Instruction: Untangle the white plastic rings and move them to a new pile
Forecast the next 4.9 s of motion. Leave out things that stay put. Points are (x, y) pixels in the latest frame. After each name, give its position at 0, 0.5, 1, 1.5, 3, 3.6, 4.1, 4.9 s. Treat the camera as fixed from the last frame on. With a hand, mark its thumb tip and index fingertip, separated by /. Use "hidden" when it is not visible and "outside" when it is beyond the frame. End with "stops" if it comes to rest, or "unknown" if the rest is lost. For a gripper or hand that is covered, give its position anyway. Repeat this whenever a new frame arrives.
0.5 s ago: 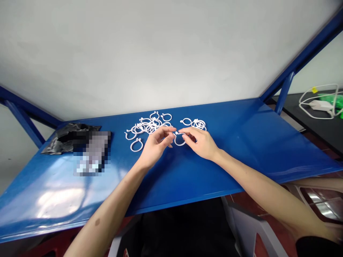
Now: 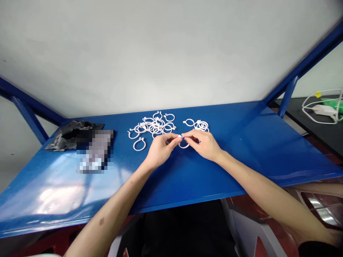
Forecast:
white plastic ring: (184, 142) (182, 144) (203, 126) hidden hidden hidden hidden hidden
white plastic ring: hidden hidden hidden (179, 134) (187, 139) (184, 140) (184, 141) (204, 125)
white plastic ring: hidden hidden hidden (180, 144) (172, 142) stops
left hand: (182, 138)/(181, 141) (177, 140)/(182, 141) (174, 137)/(176, 132) (176, 132)/(173, 131) (180, 141)/(182, 129) (183, 136)/(180, 132) (182, 137)/(181, 140) (169, 144)/(172, 139)
right hand: (186, 137)/(182, 138) (183, 142)/(179, 142) (201, 120)/(197, 119) (185, 136)/(181, 130) (188, 132)/(185, 133) (187, 136)/(183, 134) (186, 138)/(183, 137) (202, 120)/(200, 116)

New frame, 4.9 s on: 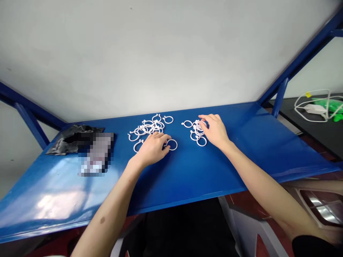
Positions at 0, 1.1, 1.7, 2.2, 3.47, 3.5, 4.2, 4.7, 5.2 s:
white plastic ring: (172, 145) (183, 142) (189, 134) (200, 128) hidden hidden hidden hidden hidden
white plastic ring: hidden hidden hidden hidden (182, 144) (182, 144) (197, 126) hidden hidden
white plastic ring: (168, 120) (168, 120) (168, 120) (168, 120) (168, 120) (168, 120) (171, 123) (175, 139) (182, 136)
left hand: (168, 145)/(171, 140) (179, 138)/(180, 143) (172, 133)/(172, 129) (159, 131)/(158, 131) (179, 140)/(180, 141) (179, 140)/(180, 140) (172, 127)/(173, 128) (172, 143)/(174, 145) (179, 144)/(183, 143)
right hand: (199, 121)/(197, 117) (185, 137)/(183, 139) (189, 130)/(187, 131) (195, 126)/(193, 123) (182, 142)/(180, 145) (182, 142)/(180, 144) (191, 130)/(191, 122) (186, 137)/(192, 119) (185, 134)/(183, 129)

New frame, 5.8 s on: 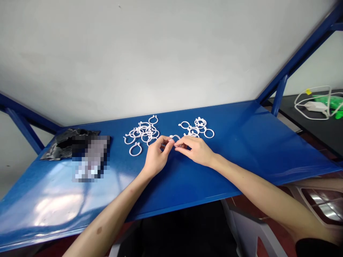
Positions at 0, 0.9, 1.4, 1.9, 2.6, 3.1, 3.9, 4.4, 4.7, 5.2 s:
white plastic ring: (175, 141) (176, 146) (183, 139) (202, 125) hidden hidden hidden hidden hidden hidden
white plastic ring: (153, 120) (153, 120) (153, 120) (154, 121) (182, 143) (178, 150) (207, 133) hidden hidden hidden
white plastic ring: hidden hidden hidden hidden (152, 142) (152, 142) (153, 141) (164, 140) (175, 143) (175, 151)
left hand: (173, 140)/(173, 143) (173, 141)/(173, 144) (175, 138)/(175, 137) (160, 122)/(159, 125) (179, 141)/(177, 142) (180, 146)/(177, 151) (158, 142)/(160, 139) (158, 136)/(159, 132) (174, 141)/(171, 141) (183, 148)/(181, 152)
right hand: (175, 148)/(176, 148) (178, 144)/(177, 146) (184, 134)/(183, 137) (195, 123)/(196, 124) (179, 141)/(182, 140) (180, 145)/(179, 150) (206, 131)/(205, 134) (187, 135)/(187, 136) (178, 145)/(181, 148) (178, 146)/(177, 147)

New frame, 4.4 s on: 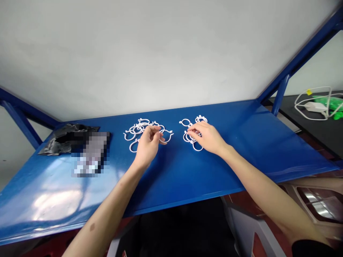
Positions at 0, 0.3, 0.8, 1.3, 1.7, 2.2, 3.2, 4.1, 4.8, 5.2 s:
white plastic ring: (165, 136) (176, 140) (176, 148) (181, 143) (179, 147) (205, 125) hidden hidden hidden hidden
white plastic ring: hidden (159, 129) (159, 129) (159, 129) (159, 129) (160, 129) (172, 142) (178, 138) (179, 144) (205, 123)
left hand: (159, 133)/(160, 129) (175, 138)/(172, 138) (184, 145)/(182, 149) (178, 138)/(179, 140) (176, 141)/(179, 143) (162, 132)/(162, 126) (170, 138)/(170, 133) (172, 134)/(172, 133) (177, 140)/(175, 142) (164, 136)/(165, 129)
right hand: (188, 132)/(188, 134) (179, 142)/(182, 146) (179, 143)/(178, 144) (183, 138)/(181, 138) (181, 143)/(181, 147) (201, 122)/(199, 124) (179, 145)/(175, 137) (182, 139)/(177, 134) (181, 141)/(174, 141) (202, 118)/(200, 120)

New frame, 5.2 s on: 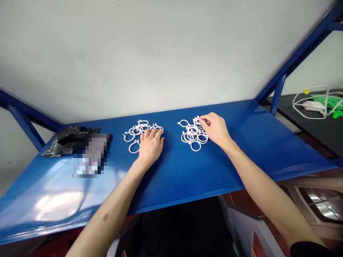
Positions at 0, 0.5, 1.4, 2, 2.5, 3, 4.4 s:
white plastic ring: (158, 130) (162, 135) (170, 132) (175, 143) (178, 143) (190, 119) hidden
white plastic ring: hidden (159, 134) (161, 135) (161, 135) (161, 135) (162, 136) (174, 133)
left hand: (163, 137)/(164, 130) (161, 138)/(165, 135) (173, 141)/(176, 143) (173, 140)/(173, 142) (173, 140)/(174, 141) (165, 141)/(165, 139) (174, 142)/(177, 143)
right hand: (200, 118)/(198, 120) (184, 120)/(183, 121) (175, 133)/(174, 134) (177, 141)/(172, 140) (179, 138)/(174, 138) (189, 115)/(187, 116) (178, 134)/(174, 127)

